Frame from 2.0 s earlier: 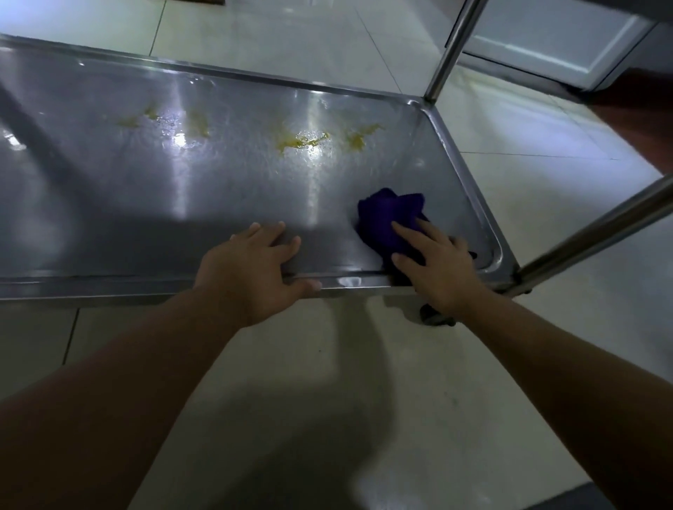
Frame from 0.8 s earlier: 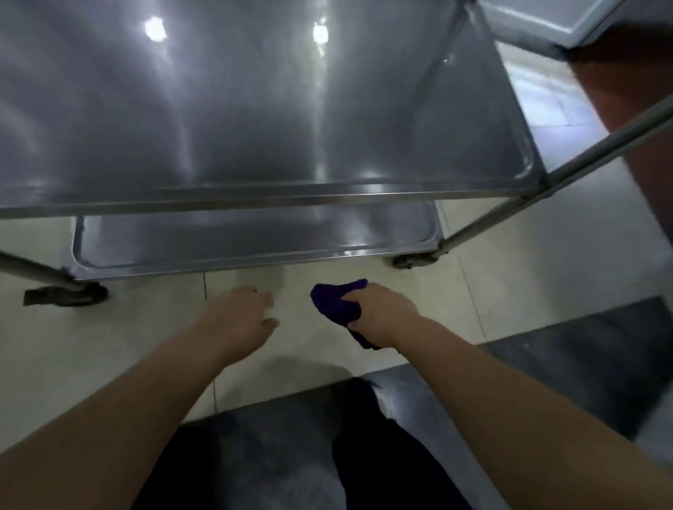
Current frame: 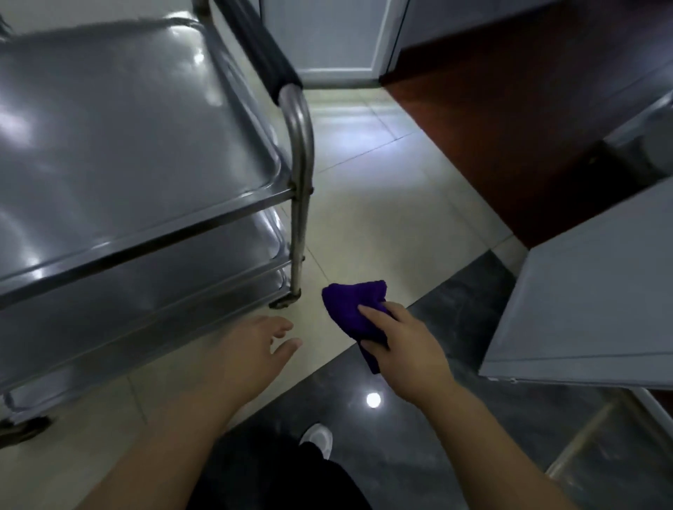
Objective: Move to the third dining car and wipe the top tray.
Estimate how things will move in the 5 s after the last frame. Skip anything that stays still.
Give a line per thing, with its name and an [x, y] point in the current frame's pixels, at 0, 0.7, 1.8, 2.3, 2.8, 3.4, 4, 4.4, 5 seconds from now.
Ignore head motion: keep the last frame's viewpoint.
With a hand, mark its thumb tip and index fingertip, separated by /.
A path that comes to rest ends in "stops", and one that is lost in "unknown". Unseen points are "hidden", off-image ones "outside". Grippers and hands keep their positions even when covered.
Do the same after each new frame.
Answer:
purple cloth: [355, 311] [551, 116] outside outside outside outside outside [8, 30] [131, 139]
left hand: [299, 337]/[293, 319] [498, 106]/[486, 106] outside outside outside outside outside [81, 28]/[79, 33] [171, 121]/[175, 127]
right hand: [362, 337]/[358, 299] [549, 135]/[559, 107] outside outside outside outside outside [16, 30]/[20, 47] [137, 138]/[142, 151]

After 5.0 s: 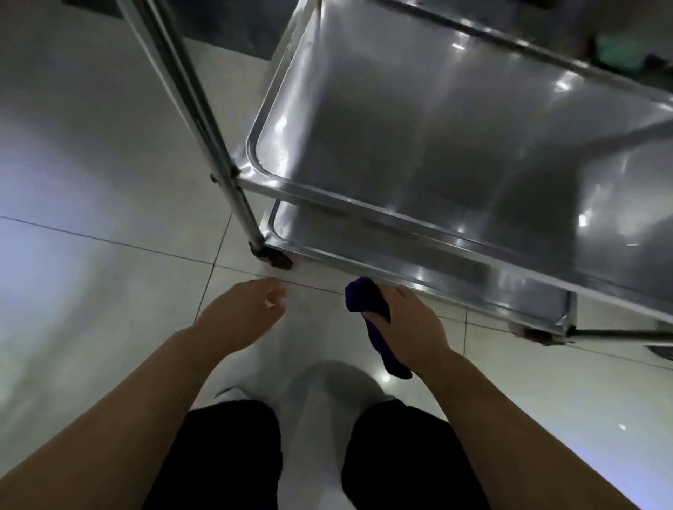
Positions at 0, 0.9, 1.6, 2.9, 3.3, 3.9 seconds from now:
purple cloth: [372, 319] [304, 235] [311, 192] [378, 209] [374, 228] [422, 237]
left hand: [286, 302]/[287, 295] [261, 234]/[236, 205] [259, 229]/[242, 212] [307, 247]/[306, 242] [312, 244]/[307, 246] [320, 252]/[314, 248]
right hand: [366, 305]/[370, 285] [295, 251]/[304, 226] [307, 196]/[313, 177] [373, 214]/[386, 198] [375, 234]/[380, 214] [414, 242]/[430, 228]

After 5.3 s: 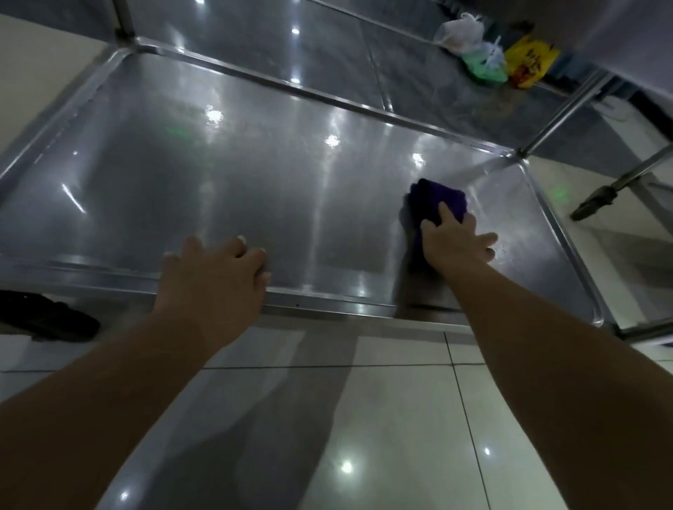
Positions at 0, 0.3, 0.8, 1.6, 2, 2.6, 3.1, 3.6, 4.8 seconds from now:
purple cloth: [435, 212] [331, 212] [440, 253] [460, 272] [518, 274] [471, 226] [477, 246] [496, 292] outside
left hand: [263, 268]/[255, 261] [275, 269]/[263, 259] [372, 293]/[365, 287] [409, 300]/[391, 283] [456, 304]/[445, 279] [467, 307]/[451, 288] [472, 313]/[451, 286] [422, 320]/[420, 307] outside/[621, 315]
right hand: [428, 221]/[443, 202] [343, 231]/[338, 196] [451, 272]/[452, 239] [460, 300]/[462, 260] [510, 294]/[520, 263] [472, 247]/[475, 215] [485, 269]/[483, 236] [493, 325]/[497, 288] outside

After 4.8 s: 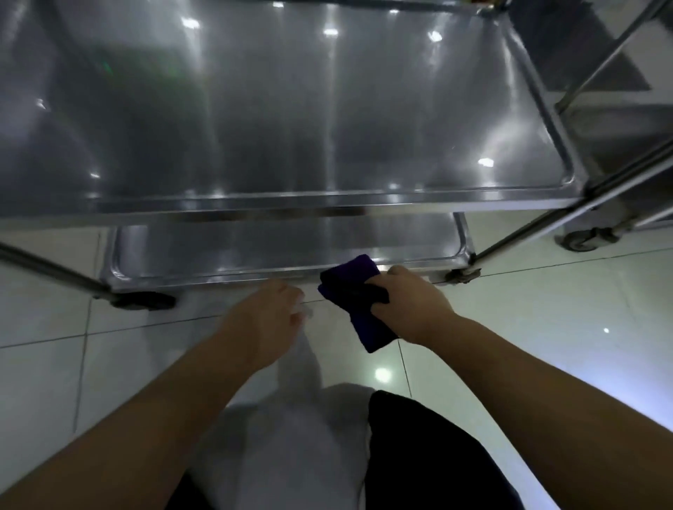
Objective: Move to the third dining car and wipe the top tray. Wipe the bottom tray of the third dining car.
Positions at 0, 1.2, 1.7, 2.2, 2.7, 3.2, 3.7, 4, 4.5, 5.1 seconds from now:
purple cloth: [359, 297] hidden hidden hidden outside outside outside outside outside outside

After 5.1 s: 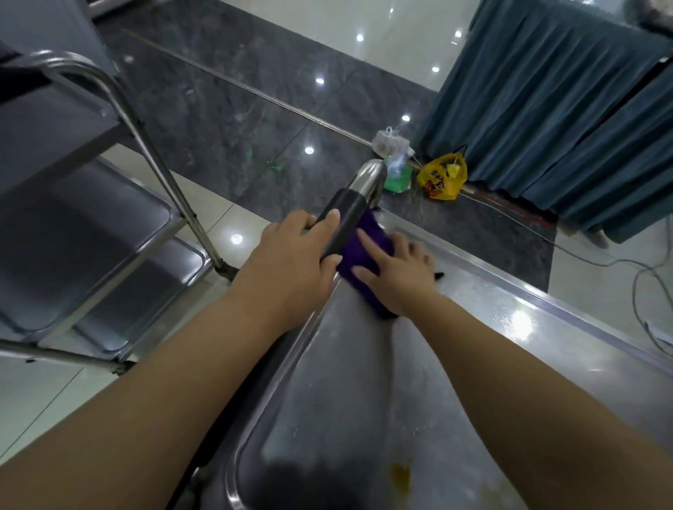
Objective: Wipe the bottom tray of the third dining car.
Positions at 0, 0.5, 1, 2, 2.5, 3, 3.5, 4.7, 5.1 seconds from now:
purple cloth: [367, 259] [398, 309] [376, 366] [327, 419] [237, 490] outside outside [554, 411] [560, 405]
left hand: [337, 249]/[334, 201] [340, 263]/[331, 213] [270, 359]/[268, 302] [261, 368]/[260, 315] [223, 444]/[227, 371] [220, 449]/[217, 382] [280, 473]/[303, 421] [368, 420]/[368, 403] [383, 415]/[371, 409]
right hand: [356, 264]/[365, 229] [389, 316]/[406, 279] [372, 382]/[380, 332] [326, 439]/[331, 387] outside/[230, 456] outside/[275, 481] outside [532, 414]/[563, 392] [549, 413]/[573, 383]

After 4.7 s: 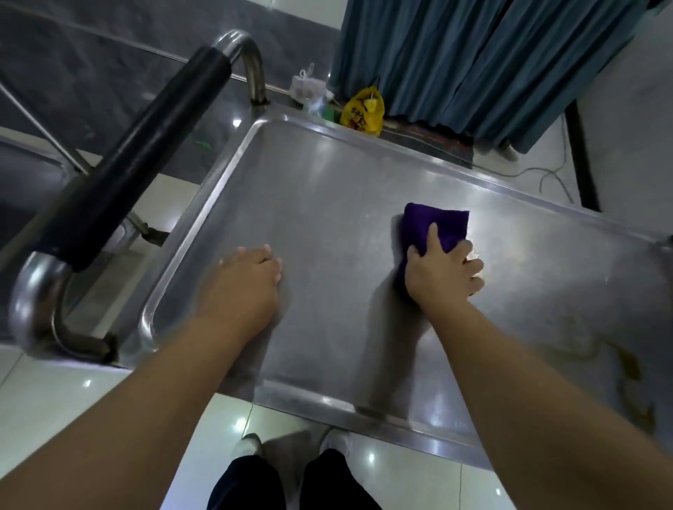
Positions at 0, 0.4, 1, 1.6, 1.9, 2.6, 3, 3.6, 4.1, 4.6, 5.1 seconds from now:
purple cloth: [432, 240] [438, 234] [445, 180] [357, 177] [495, 189] [451, 240] [475, 281] [551, 299] [554, 369] [590, 425] [664, 441]
left hand: [271, 273]/[275, 265] [280, 261]/[274, 264] [330, 220]/[319, 223] [335, 226]/[318, 225] [353, 232]/[332, 219] [408, 276]/[393, 245] [409, 275]/[394, 244] [422, 353]/[414, 318] [423, 355]/[423, 317] [436, 361]/[436, 326] [489, 383]/[484, 355]
right hand: [415, 245]/[439, 224] [429, 241]/[446, 216] [427, 184]/[446, 168] [361, 190]/[354, 161] [482, 196]/[501, 180] [456, 258]/[450, 227] [472, 300]/[472, 266] [534, 306]/[555, 283] [530, 375]/[560, 349] [563, 430]/[601, 411] [642, 444]/outside

